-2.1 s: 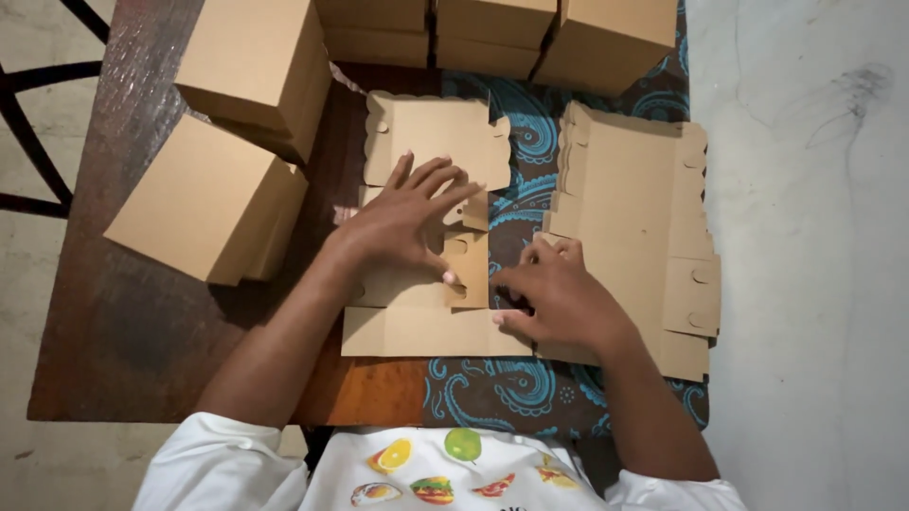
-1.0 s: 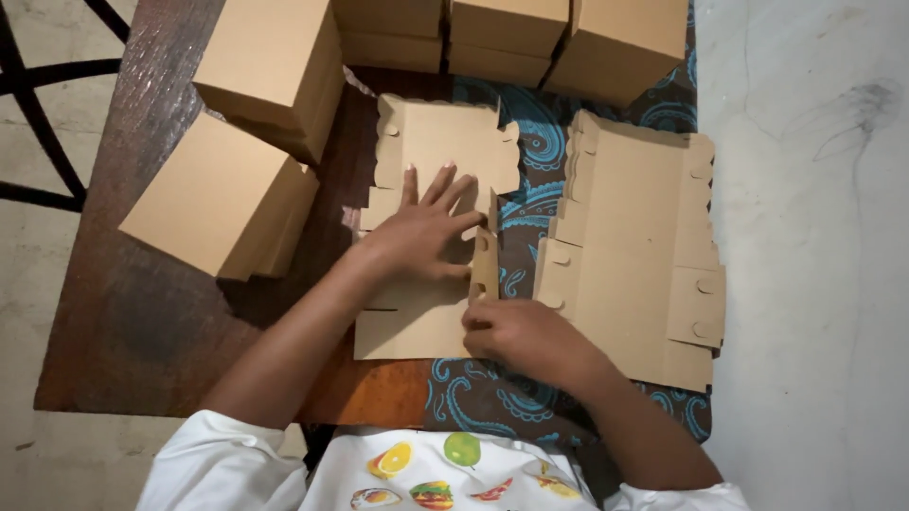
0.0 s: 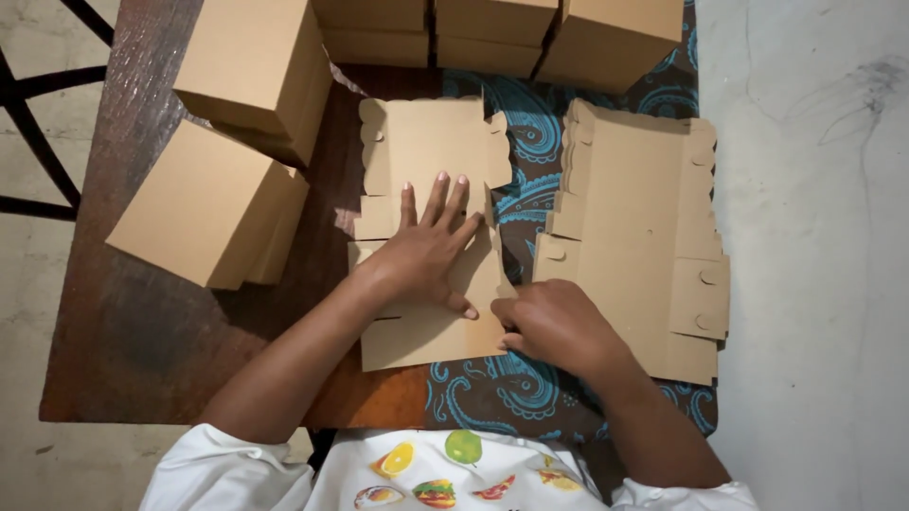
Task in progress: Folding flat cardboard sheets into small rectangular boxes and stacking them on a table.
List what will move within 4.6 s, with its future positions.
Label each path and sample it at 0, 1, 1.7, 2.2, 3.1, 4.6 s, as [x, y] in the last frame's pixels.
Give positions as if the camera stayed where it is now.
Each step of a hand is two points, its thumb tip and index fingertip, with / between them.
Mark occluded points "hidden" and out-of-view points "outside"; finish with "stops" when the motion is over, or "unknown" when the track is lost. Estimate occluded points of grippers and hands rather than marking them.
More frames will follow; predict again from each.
left hand: [477, 323]/[480, 219] [472, 306]/[479, 220] [497, 272]/[501, 221] [456, 224]/[452, 208] [422, 173]/[412, 125] [388, 163]/[397, 149]
right hand: [503, 343]/[517, 330] [482, 334]/[484, 291] [488, 318]/[486, 304] [430, 139]/[443, 108] [432, 161]/[412, 116] [438, 159]/[416, 124]

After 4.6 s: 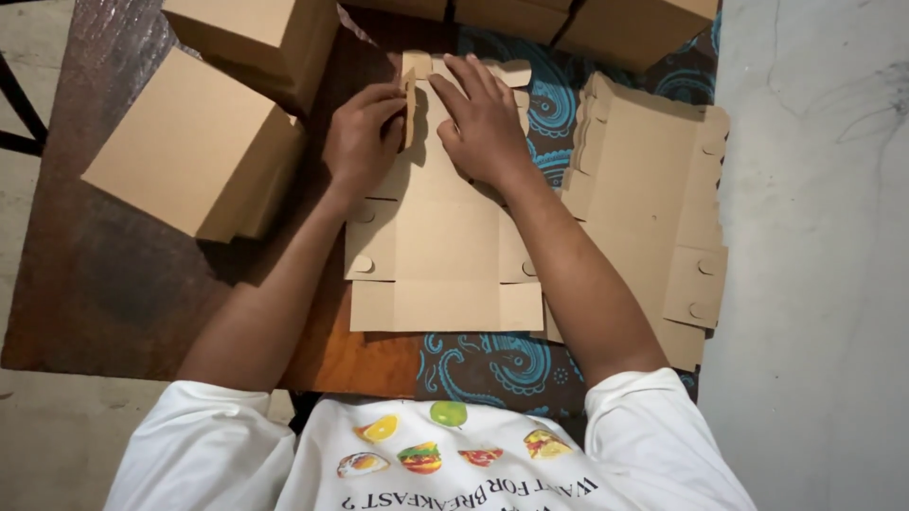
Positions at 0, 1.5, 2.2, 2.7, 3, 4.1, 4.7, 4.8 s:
left hand: [396, 119]/[407, 104] [399, 184]/[396, 182] [407, 191]/[415, 191] [394, 181]/[416, 180] [401, 177]/[413, 179] [387, 214]/[386, 157] [402, 247]/[415, 237] [403, 247]/[411, 224]

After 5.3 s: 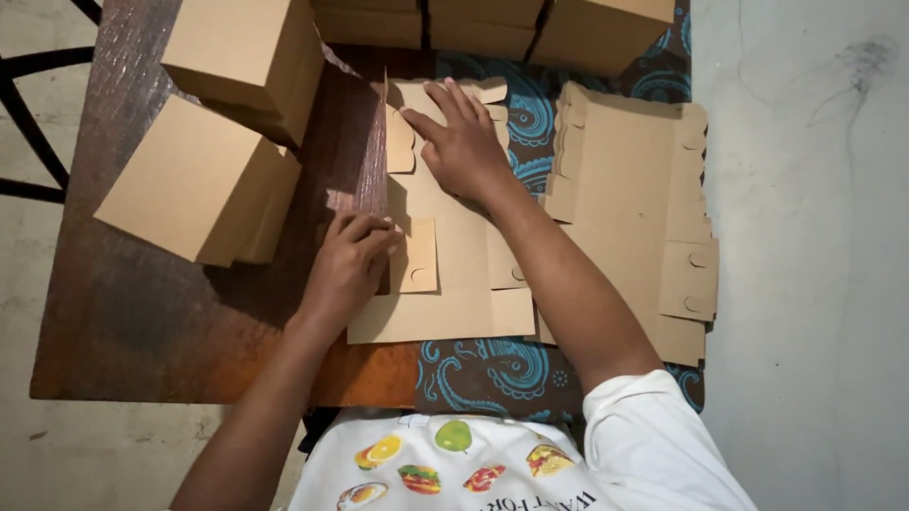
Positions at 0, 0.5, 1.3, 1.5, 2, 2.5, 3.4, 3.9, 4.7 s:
left hand: [388, 246]/[399, 237] [387, 284]/[401, 235] [399, 325]/[411, 311] [398, 325]/[411, 303] [388, 333]/[401, 310] [393, 345]/[401, 309] [448, 305]/[449, 274] [418, 224]/[396, 207] [431, 146]/[423, 113]
right hand: [430, 141]/[404, 113] [432, 142]/[405, 113] [434, 142]/[407, 115] [434, 142]/[408, 115] [434, 143]/[407, 115] [434, 142]/[407, 115] [433, 143]/[406, 116] [432, 143]/[407, 117] [450, 127]/[451, 115]

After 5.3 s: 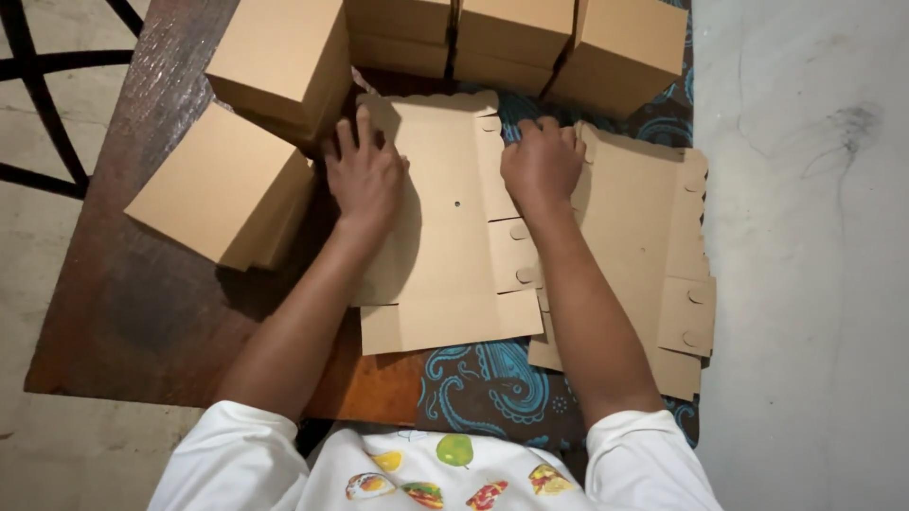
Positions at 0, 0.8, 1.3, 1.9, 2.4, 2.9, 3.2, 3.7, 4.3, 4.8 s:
die-cut brown cardboard box blank: [440, 221] [453, 225] [455, 237] stops
left hand: [398, 160]/[383, 144] [506, 187]/[499, 148] [498, 184]/[508, 165] [501, 177]/[505, 125] [500, 190]/[509, 139] [497, 190]/[511, 140] [496, 190]/[512, 141] [500, 183]/[510, 141] [502, 176]/[509, 146] [495, 174]/[501, 149]
right hand: [526, 149]/[522, 131] [519, 137]/[534, 98] [514, 132]/[509, 107] [510, 125]/[508, 126] [506, 154]/[512, 135] [516, 147]/[510, 118] [519, 143]/[522, 117] [512, 139]/[519, 124] [518, 139]/[522, 124] [505, 133]/[511, 124]

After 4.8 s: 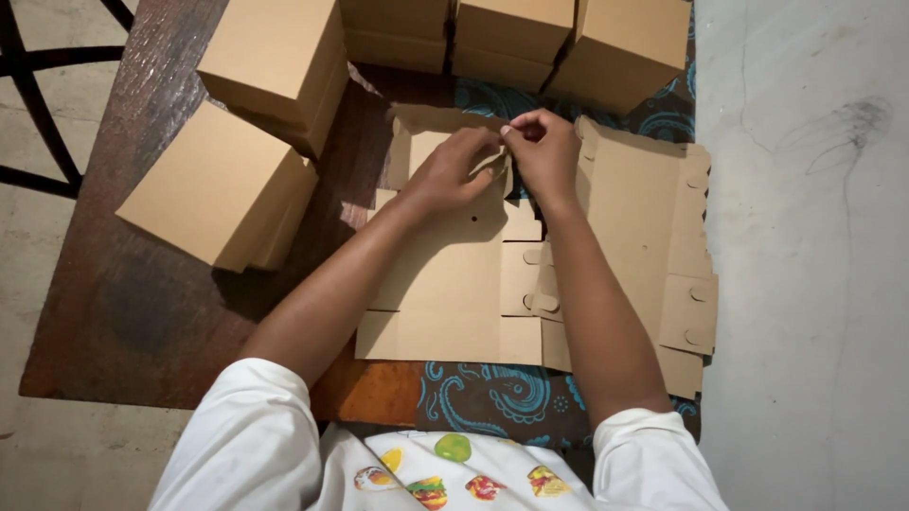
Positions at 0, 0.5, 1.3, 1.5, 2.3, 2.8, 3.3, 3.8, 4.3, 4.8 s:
left hand: [494, 173]/[501, 147] [433, 123]/[439, 112] [398, 122]/[401, 110] [393, 128]/[402, 113] [403, 117]/[418, 118] [402, 117]/[400, 115] [398, 116]/[391, 109] [409, 121]/[397, 115] stops
right hand: [505, 131]/[510, 121] [523, 137]/[515, 111] [447, 189]/[425, 160] [449, 189]/[424, 163] [435, 158]/[418, 111] [428, 167]/[410, 120] [444, 161]/[415, 115] [442, 159]/[421, 111] [437, 158]/[420, 119] [435, 159]/[415, 124]

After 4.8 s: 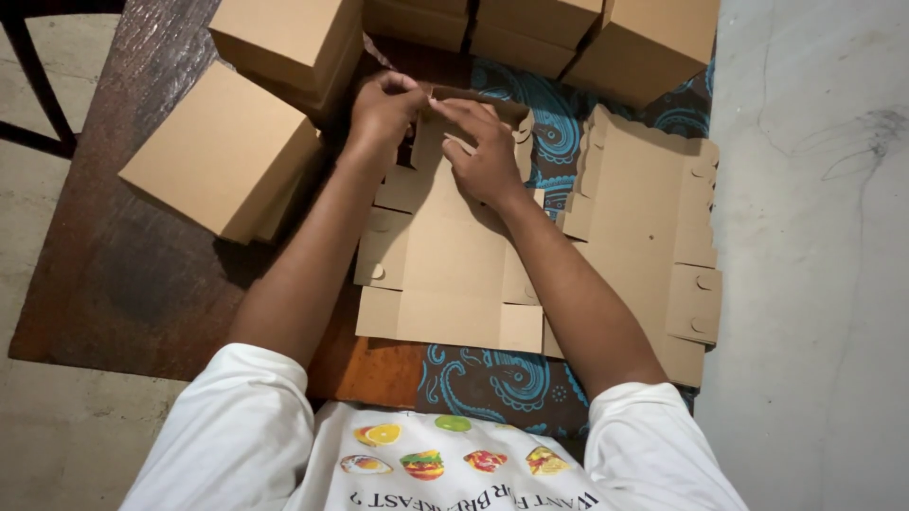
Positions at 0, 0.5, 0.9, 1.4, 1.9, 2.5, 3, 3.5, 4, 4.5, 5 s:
left hand: [421, 100]/[414, 95] [422, 96]/[420, 97] [417, 99]/[421, 104] [428, 98]/[429, 104] [427, 92]/[427, 102] [415, 104]/[416, 109] [510, 277]/[512, 194] [498, 260]/[514, 201] [503, 263]/[533, 223] [505, 246]/[515, 227] [525, 255]/[531, 236]
right hand: [450, 139]/[432, 100] [450, 139]/[437, 98] [447, 136]/[441, 98] [443, 142]/[436, 96] [445, 144]/[429, 106] [449, 144]/[437, 128] [538, 189]/[531, 175] [522, 235]/[534, 219] [536, 266]/[547, 238] [549, 253]/[545, 213] [541, 245]/[547, 220]

